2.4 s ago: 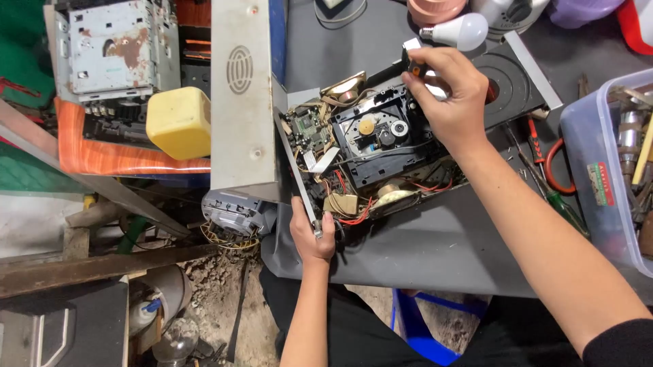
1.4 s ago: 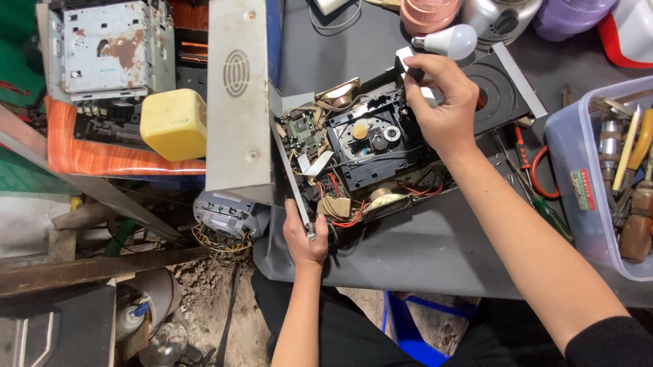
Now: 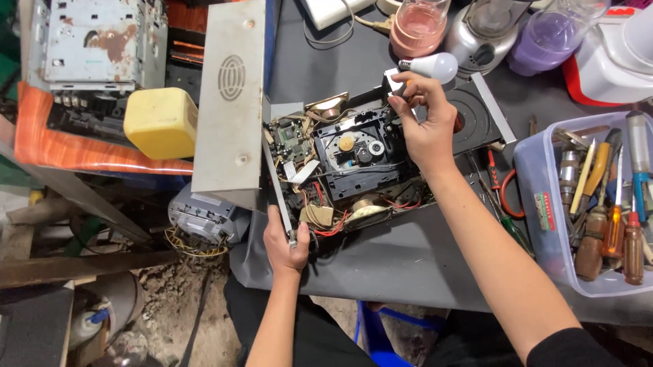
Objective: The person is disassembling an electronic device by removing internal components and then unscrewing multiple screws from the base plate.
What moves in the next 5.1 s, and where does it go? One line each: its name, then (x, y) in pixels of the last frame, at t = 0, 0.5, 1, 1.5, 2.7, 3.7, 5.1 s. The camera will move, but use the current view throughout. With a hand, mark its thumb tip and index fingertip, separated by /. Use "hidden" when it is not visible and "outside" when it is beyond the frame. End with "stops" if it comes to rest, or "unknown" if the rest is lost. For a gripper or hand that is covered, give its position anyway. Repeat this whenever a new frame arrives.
right hand: (394, 93)/(406, 97) (393, 95)/(394, 79) (383, 100)/(395, 96) (383, 98)/(393, 95) (387, 93)/(402, 86) (390, 94)/(396, 76) (398, 96)/(395, 80)

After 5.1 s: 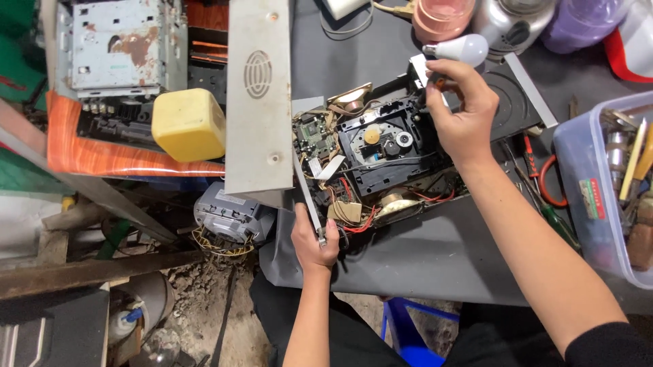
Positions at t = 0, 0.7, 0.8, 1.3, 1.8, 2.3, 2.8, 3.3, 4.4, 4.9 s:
black and orange screwdriver: (433, 80) (436, 85) (437, 84) (442, 82) (453, 86) (491, 91) (585, 125) (551, 150) (535, 159) (537, 160)
left hand: (328, 220)/(317, 218) (328, 220)/(316, 220) (329, 219)/(316, 219) (329, 219)/(316, 218) (329, 219)/(317, 218) (330, 219)/(318, 217) (329, 219)/(319, 215) (321, 223)/(298, 202) (317, 228)/(301, 208) (317, 228)/(298, 206)
right hand: (432, 84)/(430, 67) (428, 81)/(432, 69) (427, 81)/(433, 70) (433, 78)/(441, 67) (446, 77)/(454, 69) (501, 72)/(523, 61) (615, 109)/(639, 106) (564, 138)/(586, 132) (540, 151)/(558, 149) (538, 152)/(553, 154)

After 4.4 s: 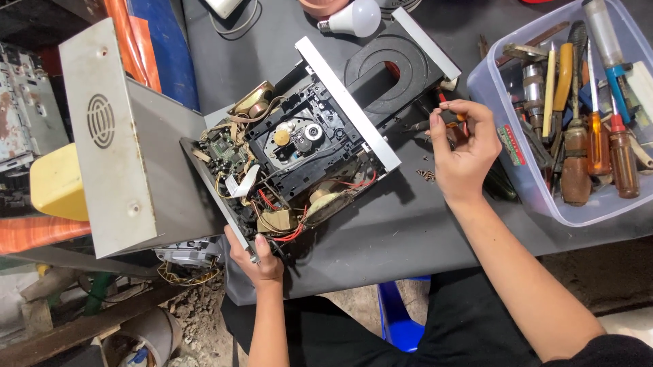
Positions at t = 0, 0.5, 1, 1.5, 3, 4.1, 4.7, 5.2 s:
black and orange screwdriver: (434, 123) (435, 124) (438, 130) (435, 131) (425, 112) (436, 117) (423, 115) (418, 122)
left hand: (261, 241)/(244, 223) (261, 240)/(240, 223) (260, 240)/(240, 223) (260, 236)/(230, 224) (260, 243)/(231, 223) (260, 241)/(239, 223) (255, 237)/(248, 233) (259, 241)/(234, 221)
right hand: (437, 114)/(451, 108) (434, 116)/(449, 115) (437, 124)/(451, 124) (436, 124)/(450, 126) (411, 108)/(419, 101) (431, 105)/(442, 101) (409, 117)/(419, 88) (398, 127)/(404, 129)

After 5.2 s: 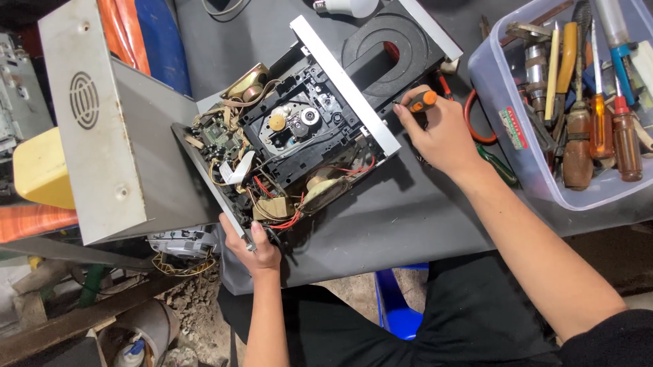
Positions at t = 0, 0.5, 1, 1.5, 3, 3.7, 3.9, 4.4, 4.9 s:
black and orange screwdriver: (418, 103) (420, 99) (418, 99) (428, 93) (332, 53) (320, 101) (318, 100) (305, 108) (303, 112)
left hand: (255, 229)/(230, 209) (254, 227)/(228, 210) (257, 225)/(221, 214) (258, 226)/(221, 217) (249, 222)/(243, 220) (262, 224)/(247, 214) stops
right hand: (397, 109)/(404, 111) (400, 105)/(404, 109) (402, 106)/(405, 111) (407, 98)/(411, 101) (315, 63)/(326, 78) (322, 117)/(321, 93) (323, 122)/(326, 93) (307, 128)/(304, 99) (309, 131)/(300, 103)

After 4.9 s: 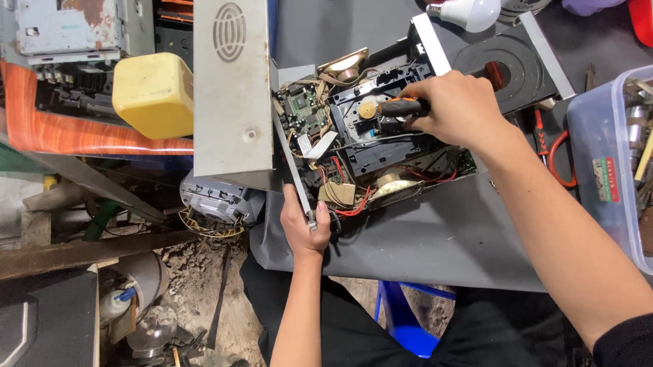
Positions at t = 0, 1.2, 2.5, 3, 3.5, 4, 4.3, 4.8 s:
black and orange screwdriver: (407, 107) (395, 119) stops
right hand: (409, 127)/(405, 98) (400, 129)/(393, 109) (401, 127)/(394, 107) (402, 128)/(395, 108) (402, 128)/(393, 106) stops

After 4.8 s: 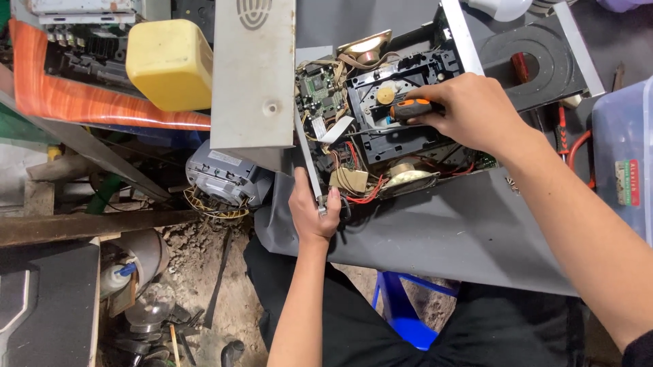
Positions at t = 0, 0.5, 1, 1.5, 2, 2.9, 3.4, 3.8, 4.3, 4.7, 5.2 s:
black and orange screwdriver: (415, 108) (417, 107) (417, 108) (470, 42) (510, 56) (525, 63) (522, 62) (527, 67) (528, 65) (523, 65) (541, 59)
left hand: (336, 192)/(313, 174) (337, 192)/(315, 175) (334, 191)/(313, 172) (333, 188)/(318, 184) stops
right hand: (422, 119)/(412, 96) (422, 117)/(412, 94) (421, 118)/(413, 94) (477, 39)/(457, 47) (534, 38)/(506, 33) (526, 63)/(521, 57) (516, 64)/(515, 57) (523, 70)/(520, 62) (527, 63)/(519, 61) (526, 61)/(518, 59) (548, 59)/(532, 51)

